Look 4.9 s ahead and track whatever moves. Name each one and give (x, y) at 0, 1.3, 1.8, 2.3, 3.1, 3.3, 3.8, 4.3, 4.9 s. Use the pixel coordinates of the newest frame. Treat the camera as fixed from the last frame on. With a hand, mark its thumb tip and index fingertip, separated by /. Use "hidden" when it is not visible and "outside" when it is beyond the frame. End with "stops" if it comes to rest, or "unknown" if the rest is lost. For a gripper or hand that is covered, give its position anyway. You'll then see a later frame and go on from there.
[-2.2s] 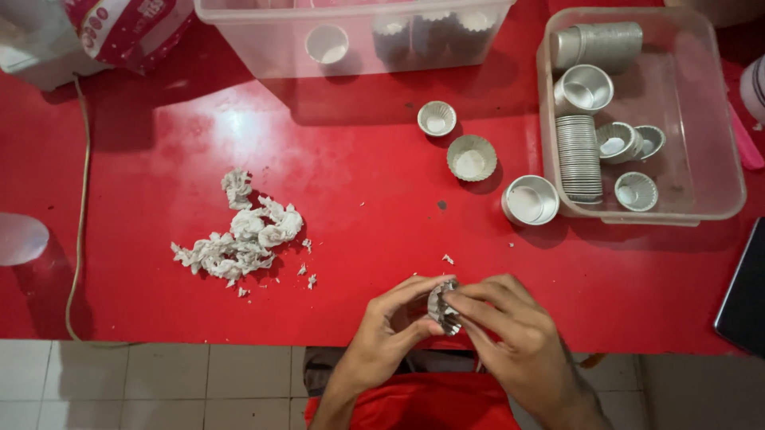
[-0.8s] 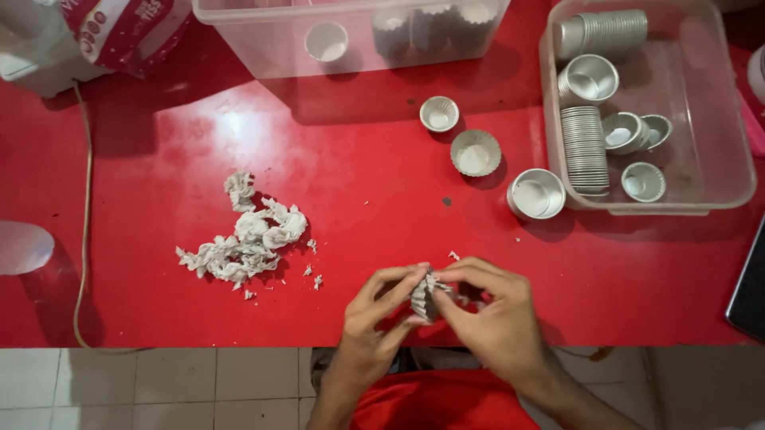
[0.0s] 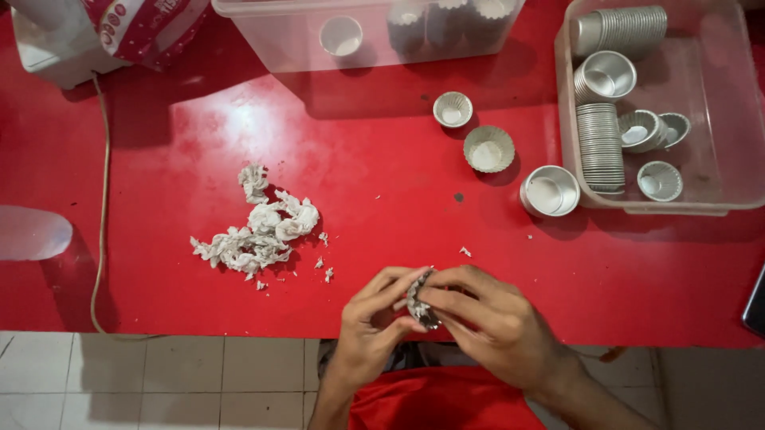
fluted metal tart mold: (420, 301) (388, 286) (441, 306) (452, 299) (439, 290) (424, 288) (429, 294) (444, 296) (447, 305)
shredded white tissue wad: (420, 306) (473, 268) (466, 277) (463, 285) (462, 300) (465, 279) (474, 271) (455, 309) (482, 272)
left hand: (424, 320)/(426, 268) (369, 310)/(380, 254) (442, 330)/(447, 276) (463, 326)/(451, 271) (445, 316)/(442, 260) (421, 314)/(429, 263) (414, 314)/(443, 270) (436, 320)/(452, 267) (449, 330)/(447, 271)
right hand: (428, 307)/(417, 297) (478, 278)/(471, 259) (472, 287)/(462, 273) (482, 292)/(461, 287) (459, 324)/(460, 316) (471, 299)/(465, 298) (478, 280)/(477, 275) (461, 328)/(456, 321) (489, 274)/(491, 272)

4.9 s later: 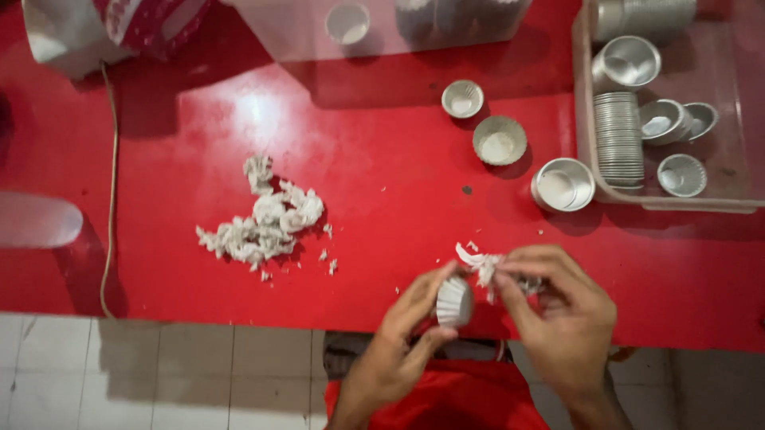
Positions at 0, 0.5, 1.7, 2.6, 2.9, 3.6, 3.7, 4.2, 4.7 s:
fluted metal tart mold: (453, 302) (438, 298) (287, 303) (308, 305) (329, 296) (379, 294) (365, 301) (365, 283) (378, 281)
shredded white tissue wad: (490, 269) (479, 284) (329, 255) (336, 248) stops
crumpled white tissue wad: (305, 207) (305, 207) (305, 207) (322, 197) (375, 225) (376, 282) (375, 289) (400, 284) (432, 286)
left hand: (454, 327)/(454, 267) (442, 322)/(444, 266) (290, 327)/(274, 277) (315, 326)/(296, 278) (340, 320)/(319, 267) (389, 316)/(368, 260) (372, 328)/(366, 264) (354, 313)/(364, 255) (389, 302)/(364, 250)
right hand: (498, 272)/(499, 270) (480, 286)/(478, 273) (310, 243)/(291, 227) (333, 203)/(321, 191) (381, 234)/(372, 212) (384, 289)/(372, 275) (389, 320)/(369, 310) (417, 290)/(399, 293) (438, 288)/(435, 283)

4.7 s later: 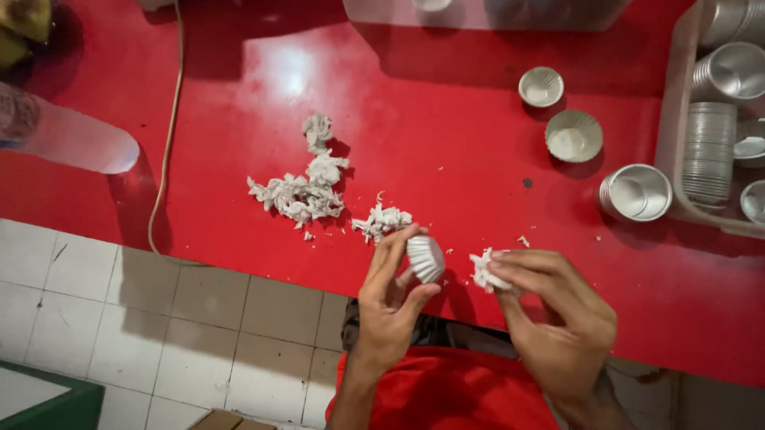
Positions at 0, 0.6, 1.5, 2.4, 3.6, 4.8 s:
fluted metal tart mold: (426, 259) (437, 255) (421, 268) (445, 286) (469, 294) (407, 265)
crumpled white tissue wad: (490, 271) (483, 258) (497, 280) (448, 284) (461, 292) (484, 263)
left hand: (435, 281)/(415, 227) (448, 275)/(431, 221) (415, 297)/(426, 237) (447, 301)/(461, 255) (460, 284)/(493, 282) (388, 263)/(419, 246)
right hand: (492, 276)/(492, 269) (494, 267)/(486, 256) (496, 282)/(492, 278) (458, 308)/(443, 289) (484, 318)/(464, 320) (517, 283)/(496, 266)

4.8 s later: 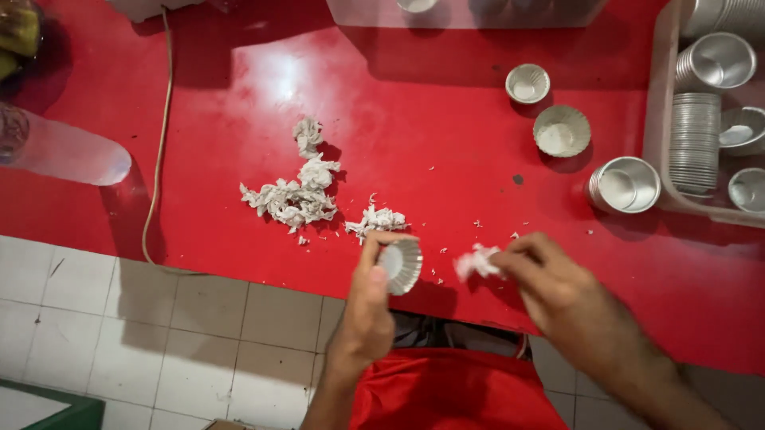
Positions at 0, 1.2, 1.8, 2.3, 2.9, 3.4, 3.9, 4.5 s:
fluted metal tart mold: (400, 266) (457, 299) (459, 294) (452, 296) (456, 295) (450, 286) (450, 287) (433, 291)
crumpled white tissue wad: (478, 262) (529, 298) (518, 253) (505, 258) (469, 279) (454, 282) (448, 284) (455, 279)
left hand: (381, 265)/(412, 247) (430, 311)/(467, 271) (457, 313)/(470, 271) (449, 317)/(461, 271) (441, 311)/(455, 262) (442, 306)/(453, 256) (442, 306)/(453, 257) (422, 302)/(435, 277)
right hand: (511, 280)/(489, 264) (555, 306)/(550, 288) (538, 271)/(517, 252) (525, 279)/(497, 258) (475, 304)/(464, 281) (462, 304)/(457, 281) (463, 303)/(456, 284) (479, 296)/(455, 278)

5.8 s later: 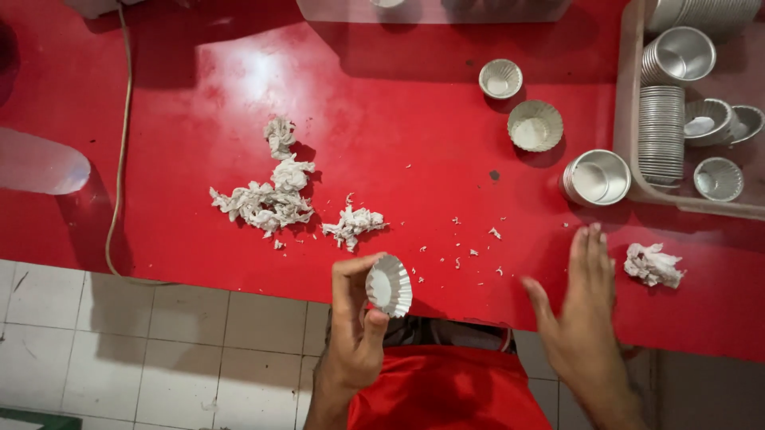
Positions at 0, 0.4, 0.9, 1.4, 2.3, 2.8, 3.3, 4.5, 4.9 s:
fluted metal tart mold: (388, 285) (348, 332) (334, 319) (385, 321) (105, 429) (240, 343) (324, 279) (443, 296) (432, 295)
shredded white tissue wad: (354, 225) (316, 220) (304, 227) (317, 224) stops
crumpled white tissue wad: (653, 265) (653, 265) (653, 265) (653, 265) (653, 265) (653, 265) (653, 265) (458, 294) (453, 319)
left hand: (377, 312)/(380, 260) (329, 368)/(334, 303) (311, 356)/(321, 292) (352, 348)/(384, 297) outside/(140, 398) (233, 379)/(218, 330) (312, 312)/(309, 264) (438, 317)/(444, 269) (415, 310)/(432, 272)
right hand: (528, 280)/(583, 228) (290, 224)/(346, 172) (311, 209)/(329, 160) (426, 285)/(394, 227) (248, 354)/(227, 330) (328, 292)/(311, 322) (486, 331)/(480, 270) (465, 309)/(462, 286) (472, 322)/(455, 319)

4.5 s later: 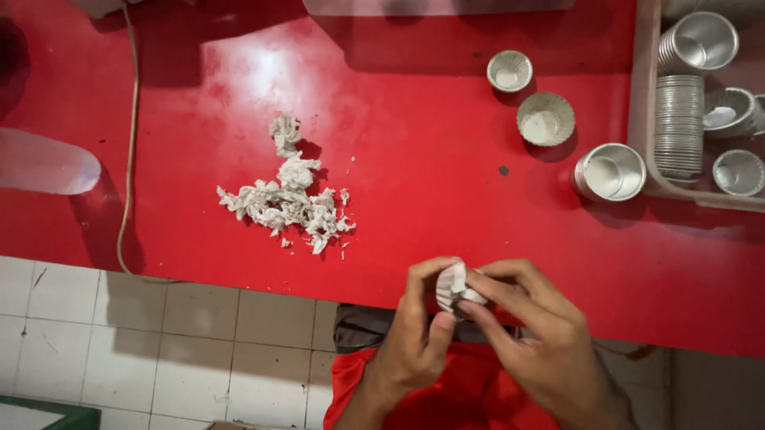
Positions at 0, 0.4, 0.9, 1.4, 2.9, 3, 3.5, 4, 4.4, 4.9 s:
fluted metal tart mold: (451, 289) (440, 287) (579, 414) hidden (458, 267) (449, 268) (357, 265) (351, 288) (400, 279) (457, 292)
crumpled white tissue wad: (466, 287) (460, 311) (542, 249) (544, 262) hidden hidden (501, 245) (483, 226) (479, 247) (507, 234)
left hand: (445, 310)/(452, 262) (422, 302)/(439, 264) (533, 381)/(495, 401) (682, 407)/(677, 381) (444, 270)/(462, 266) (439, 270)/(459, 262) (328, 282)/(365, 253) (315, 304)/(348, 268) (360, 276)/(428, 285) (445, 321)/(452, 262)
right hand: (474, 302)/(471, 278) (481, 314)/(463, 312) (542, 264)/(542, 248) (549, 274)/(551, 260) (465, 279)/(458, 273) (455, 284)/(453, 285) (503, 258)/(509, 248) (482, 241)/(484, 234) (486, 258)/(485, 251) (496, 302)/(493, 268)

